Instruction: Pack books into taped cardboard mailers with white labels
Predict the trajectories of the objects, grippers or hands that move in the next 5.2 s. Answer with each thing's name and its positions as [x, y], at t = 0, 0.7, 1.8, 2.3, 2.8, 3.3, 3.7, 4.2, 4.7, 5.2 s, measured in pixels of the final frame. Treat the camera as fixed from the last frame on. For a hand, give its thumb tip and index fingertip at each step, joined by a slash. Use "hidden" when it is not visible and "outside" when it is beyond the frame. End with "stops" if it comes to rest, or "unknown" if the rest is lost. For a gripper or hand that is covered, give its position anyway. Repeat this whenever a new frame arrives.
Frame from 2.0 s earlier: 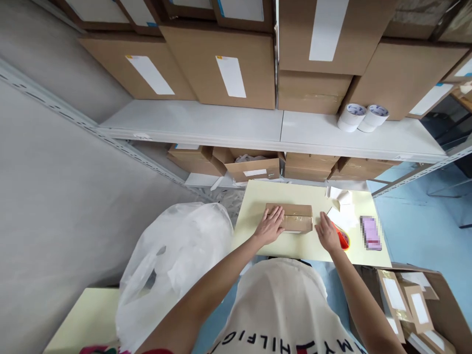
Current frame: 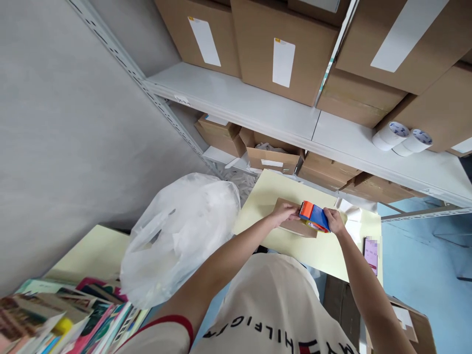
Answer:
small cardboard mailer box: [295, 218] [295, 218] [294, 218] [284, 217] [282, 218] [286, 214] [283, 215] [286, 218] [286, 222] [293, 215]
orange and blue tape dispenser: [314, 216] [311, 218] [320, 220] [326, 225] [328, 228] [333, 233] [333, 243] [332, 247] stops
left hand: [300, 205]/[300, 212] [273, 207]/[270, 214] [285, 229]/[293, 202] [305, 239]/[309, 209] [309, 237]/[312, 223] [310, 225]/[314, 209] [270, 213]/[266, 202] [269, 216]/[271, 209] [268, 219]/[270, 210] [273, 216]/[273, 207]
right hand: [322, 207]/[329, 219] [318, 211]/[324, 224] [326, 213]/[333, 227] [330, 217]/[332, 229] [327, 226]/[334, 230] [335, 240]/[335, 239] [330, 254]/[331, 244] [297, 236]/[304, 221] unknown

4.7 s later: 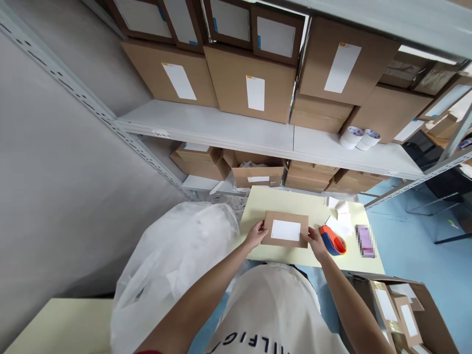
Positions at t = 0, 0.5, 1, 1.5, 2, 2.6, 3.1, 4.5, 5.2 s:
small cardboard mailer box: [285, 229] [291, 222] [287, 221] [286, 222] [286, 222] [286, 222] [286, 222] [289, 219] [291, 218]
orange and blue tape dispenser: [333, 240] [333, 240] [335, 237] [334, 238] [327, 245] [335, 244] [329, 256] [310, 217] [313, 261]
left hand: [269, 230]/[268, 222] [272, 226]/[270, 218] [274, 218]/[270, 210] [326, 220]/[324, 213] [330, 226]/[326, 231] [329, 225]/[326, 227] [312, 224]/[310, 221] [301, 207]/[302, 201] [304, 204]/[304, 199]

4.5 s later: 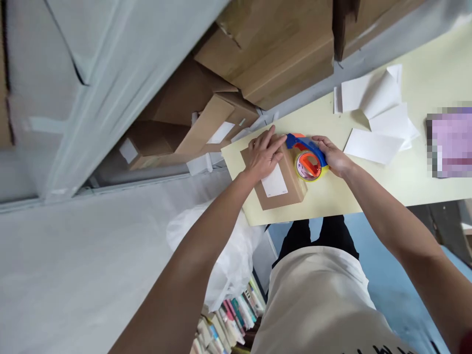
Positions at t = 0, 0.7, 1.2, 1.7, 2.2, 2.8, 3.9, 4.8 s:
small cardboard mailer box: [274, 177] [277, 173] [266, 173] [267, 172] [276, 174] [276, 172] [263, 173] [259, 176]
orange and blue tape dispenser: [308, 157] [326, 216] [312, 163] [325, 204] [303, 156] [323, 214] [307, 206] [233, 295]
left hand: [283, 152]/[283, 134] [284, 149]/[283, 133] [287, 175]/[275, 147] [289, 170]/[277, 143] [280, 168]/[267, 140] [278, 163]/[264, 136] [282, 167]/[263, 144] [254, 318]/[242, 271]
right hand: [315, 137]/[310, 139] [337, 227]/[327, 199] [323, 170]/[310, 150] [333, 213]/[323, 187] [312, 161]/[300, 145] [333, 227]/[324, 198] [322, 211]/[307, 196] [268, 292]/[243, 339]

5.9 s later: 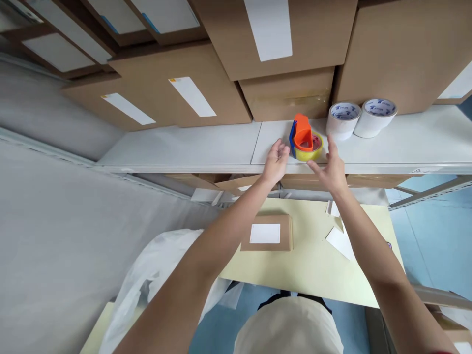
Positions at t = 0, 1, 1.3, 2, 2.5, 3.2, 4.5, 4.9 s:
small cardboard mailer box: [266, 233] [276, 249] [278, 246] [272, 248] stops
white shipping label: [341, 243] [341, 243] [341, 243] [341, 243] [336, 241] [337, 245] [342, 240] [322, 222]
left hand: [286, 145]/[283, 137] [251, 254]/[252, 244] [251, 251]/[251, 239] [269, 249]/[272, 237] [326, 249]/[324, 241] [329, 248]/[326, 245] [338, 249]/[342, 254] [320, 229]/[321, 231]
right hand: [306, 162]/[327, 135] [285, 269]/[299, 247] [290, 276]/[296, 249] [306, 269]/[308, 245] [346, 257]/[345, 242] [349, 264]/[343, 250] [351, 253]/[349, 256] [367, 251]/[369, 246]

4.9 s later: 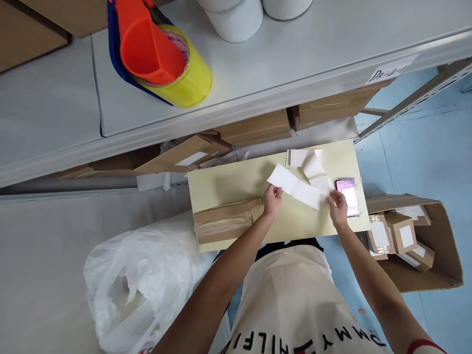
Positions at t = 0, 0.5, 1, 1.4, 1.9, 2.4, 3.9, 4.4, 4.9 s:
white shipping label: [282, 179] [277, 182] [267, 185] [269, 188] [273, 215] [168, 341] outside [111, 348] [103, 351]
white shipping label: [308, 195] [304, 195] [296, 197] [299, 195] [300, 199] stops
left hand: [280, 188]/[282, 188] [279, 191]/[280, 191] [288, 196]/[295, 196] [280, 179]/[283, 185] [263, 217]/[266, 198] outside/[166, 324] outside outside outside
right hand: [329, 196]/[332, 189] [309, 196]/[313, 181] [292, 192]/[290, 194] [304, 196]/[299, 183] [283, 209]/[292, 186] [164, 346]/[161, 337] outside outside outside

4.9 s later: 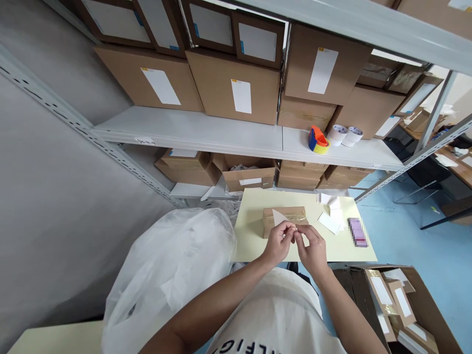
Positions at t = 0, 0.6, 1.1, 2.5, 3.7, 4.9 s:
white shipping label: [282, 219] [288, 212] [302, 212] [284, 200] [290, 211] [287, 218]
left hand: [298, 226]/[296, 234] [300, 221]/[298, 229] [272, 215]/[269, 222] [287, 222]/[287, 215] [280, 208]/[278, 214] [273, 217]/[268, 212]
right hand: [299, 231]/[291, 228] [303, 221]/[300, 226] [317, 209]/[317, 214] [292, 212]/[296, 222] [306, 211]/[304, 212] [299, 214]/[298, 218]

